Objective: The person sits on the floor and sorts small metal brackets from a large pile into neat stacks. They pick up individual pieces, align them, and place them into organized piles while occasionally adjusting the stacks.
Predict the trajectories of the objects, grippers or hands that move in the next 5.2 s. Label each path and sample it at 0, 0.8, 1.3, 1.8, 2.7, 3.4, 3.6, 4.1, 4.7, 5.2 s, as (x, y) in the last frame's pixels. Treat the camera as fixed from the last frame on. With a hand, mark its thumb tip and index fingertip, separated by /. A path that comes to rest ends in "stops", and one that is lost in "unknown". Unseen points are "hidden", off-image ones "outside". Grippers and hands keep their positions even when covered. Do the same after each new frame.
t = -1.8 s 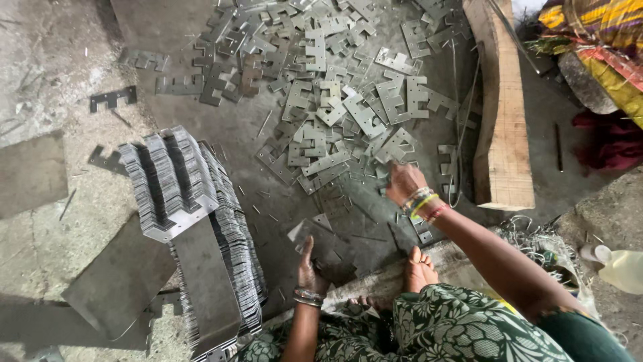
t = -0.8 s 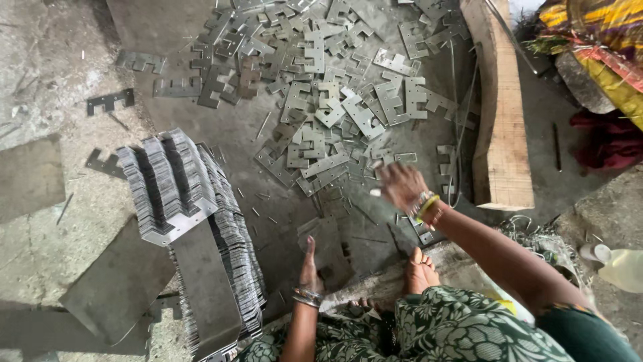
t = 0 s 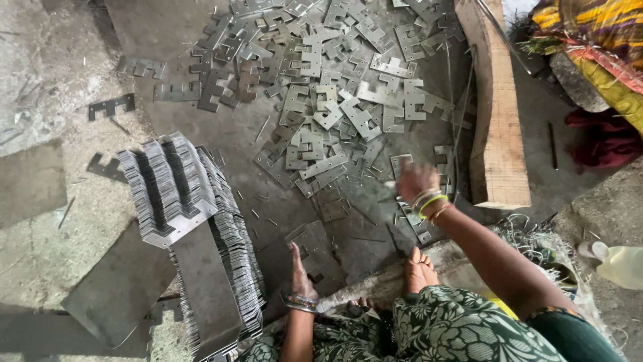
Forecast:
bunch of E-shaped metal plates: (316, 259) (315, 255) (316, 266) (318, 260) (320, 263) (326, 265) (325, 265) (325, 262) (316, 259) (330, 259)
E-shaped metal plate: (415, 222) (415, 222) (415, 222) (415, 222) (415, 222) (362, 256) (370, 249) (370, 249) hidden hidden
E-shaped metal plate: (445, 167) (445, 167) (447, 160) (430, 156) (419, 158) (419, 158) (415, 154) (378, 193) hidden hidden
left hand: (294, 250)/(293, 239) (298, 248)/(305, 243) (310, 255)/(314, 247) (307, 252)/(316, 243) (317, 250)/(328, 247) (334, 255)/(343, 252) (332, 256)/(340, 252) (321, 244)/(336, 241) (308, 244)/(312, 234) (319, 239)/(334, 235)
right hand: (385, 185)/(407, 167) (390, 178)/(421, 153) (440, 181)/(443, 152) (413, 154)/(426, 143) (375, 190)/(380, 170) (410, 186)/(407, 175) (413, 162)/(436, 141) (384, 194)/(381, 177) (399, 215)/(394, 209) (372, 220)/(357, 208)

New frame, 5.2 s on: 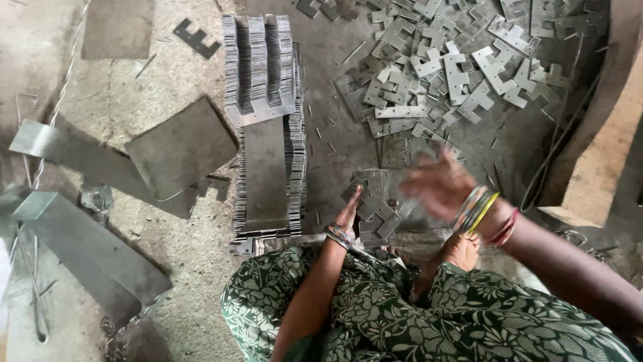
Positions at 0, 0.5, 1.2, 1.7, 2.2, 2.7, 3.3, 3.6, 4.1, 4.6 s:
bunch of E-shaped metal plates: (374, 206) (348, 146) (257, 120) (260, 122) (263, 126) (256, 118) stops
small bunch of E-shaped metal plates: hidden hidden hidden hidden hidden hidden hidden hidden (398, 143) (361, 148)
E-shaped metal plate: hidden hidden hidden hidden hidden hidden hidden hidden (433, 147) (442, 169)
left hand: (359, 188)/(372, 191) (344, 161)/(341, 146) (265, 145)/(211, 116) (271, 137)/(237, 101) (268, 142)/(248, 121) (256, 137)/(225, 86) (305, 136)/(294, 92) (364, 176)/(356, 157) (390, 160)/(394, 147) (370, 152)/(361, 149)
right hand: (428, 186)/(418, 169) (398, 165)/(398, 130) (308, 139)/(326, 98) (284, 140)/(311, 95) (339, 188)/(341, 161) (447, 185)/(439, 165) (414, 131)/(406, 114) (408, 147)/(408, 127) (445, 162)/(447, 156) (447, 190)/(448, 181)

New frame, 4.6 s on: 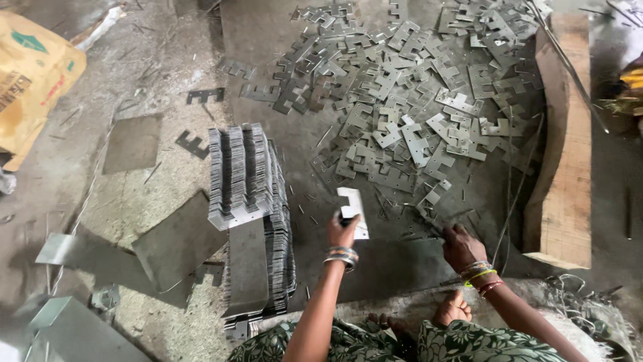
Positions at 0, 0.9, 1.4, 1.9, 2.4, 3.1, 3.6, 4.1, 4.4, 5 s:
small bunch of E-shaped metal plates: (352, 212) (338, 237) (341, 228) (347, 229) (353, 231) (355, 229) stops
E-shaped metal plate: (430, 222) (390, 227) (375, 234) (367, 227) (376, 241) (380, 228) (383, 233) (384, 202) (388, 232) (394, 174)
left hand: (360, 216)/(353, 213) (331, 220)/(320, 224) (323, 212)/(324, 221) (331, 216)/(330, 219) (335, 217)/(336, 225) (341, 219)/(342, 222) (343, 219)/(342, 218) (347, 219)/(348, 221) stops
right hand: (440, 242)/(439, 234) (398, 240)/(399, 229) (378, 254)/(383, 245) (382, 253)/(384, 245) (386, 255)/(389, 248) (399, 242)/(398, 237) (400, 247)/(405, 239) (399, 232)/(402, 223) (404, 243)/(406, 238) (400, 220)/(401, 207)

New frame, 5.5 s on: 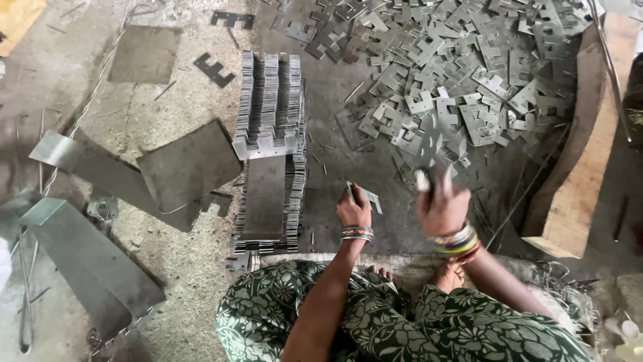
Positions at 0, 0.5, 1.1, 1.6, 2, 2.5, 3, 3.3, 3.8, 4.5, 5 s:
small bunch of E-shaped metal plates: (367, 196) (361, 197) (353, 196) (359, 198) (360, 199) (357, 193) (368, 205) (371, 207) (368, 207) stops
E-shaped metal plate: (434, 151) (401, 184) (388, 200) (392, 189) (410, 179) (399, 174) (408, 161) (409, 186) (404, 196) (386, 179) (406, 188)
left hand: (355, 185)/(357, 191) (344, 181)/(339, 189) (341, 173)/(334, 180) (343, 172)/(337, 181) (342, 171)/(338, 180) (350, 190)/(351, 196) (360, 202)/(359, 208) (365, 203)/(362, 206) (362, 202)/(356, 207) (362, 207)/(356, 210) (359, 207)/(356, 207)
right hand: (411, 191)/(413, 183) (411, 215)/(404, 206) (411, 225)/(408, 219) (415, 215)/(410, 211) (420, 214)/(419, 209) (412, 212)/(412, 200) (406, 197)/(407, 187) (413, 207)/(414, 199) (413, 221)/(417, 218) (404, 215)/(406, 201) (409, 211)/(409, 198)

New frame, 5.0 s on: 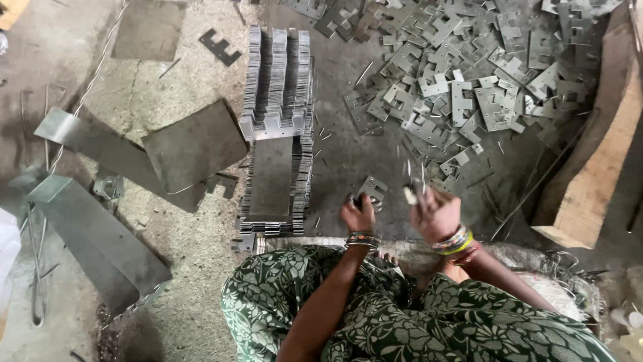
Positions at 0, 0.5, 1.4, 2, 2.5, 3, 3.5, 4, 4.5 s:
small bunch of E-shaped metal plates: (371, 192) (371, 192) (356, 189) (395, 171) (378, 215) (367, 207) (373, 207) (359, 207) (356, 203)
E-shaped metal plate: (414, 173) (397, 198) hidden hidden hidden hidden hidden hidden hidden
left hand: (365, 192)/(362, 192) (365, 191)/(358, 191) (352, 168)/(352, 165) (398, 148)/(389, 163) (367, 190)/(375, 203) (374, 205)/(364, 202) (372, 200)/(370, 196) (359, 187)/(367, 190) (348, 186)/(360, 182)
right hand: (417, 197)/(417, 184) (418, 200)/(414, 187) (471, 164)/(470, 145) (419, 174)/(420, 152) (413, 178)/(420, 156) (430, 175)/(433, 163) (414, 195)/(409, 182) (417, 184)/(416, 172) (411, 193)/(407, 166)

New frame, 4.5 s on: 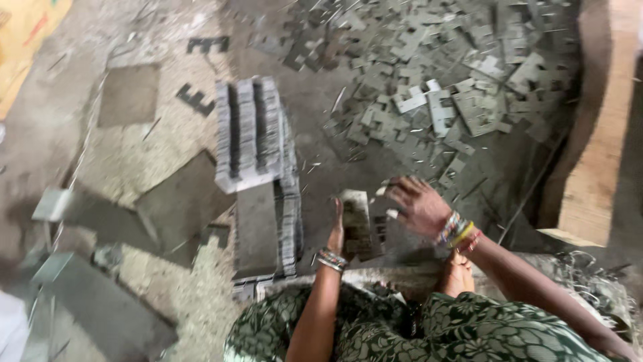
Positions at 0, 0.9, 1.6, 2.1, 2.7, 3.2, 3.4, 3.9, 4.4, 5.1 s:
small bunch of E-shaped metal plates: (356, 223) (378, 277) (370, 242) (372, 241) (370, 235) (371, 242) (371, 239) (371, 239) (374, 238) (372, 233)
left hand: (344, 208)/(357, 201) (371, 262)/(379, 261) (372, 229)/(381, 229) (368, 232)/(370, 230) (361, 222)/(379, 220) (374, 231)/(378, 225) (363, 224)/(379, 225) (375, 229)/(379, 225) (362, 222)/(373, 220) (367, 225)/(375, 219)
right hand: (407, 207)/(397, 181) (458, 143)/(464, 116) (404, 189)/(382, 176) (409, 214)/(399, 189) (407, 195)/(389, 186) (421, 169)/(400, 162) (415, 187)/(402, 184) (442, 183)/(422, 173) (428, 197)/(416, 193) (397, 198)/(392, 180)

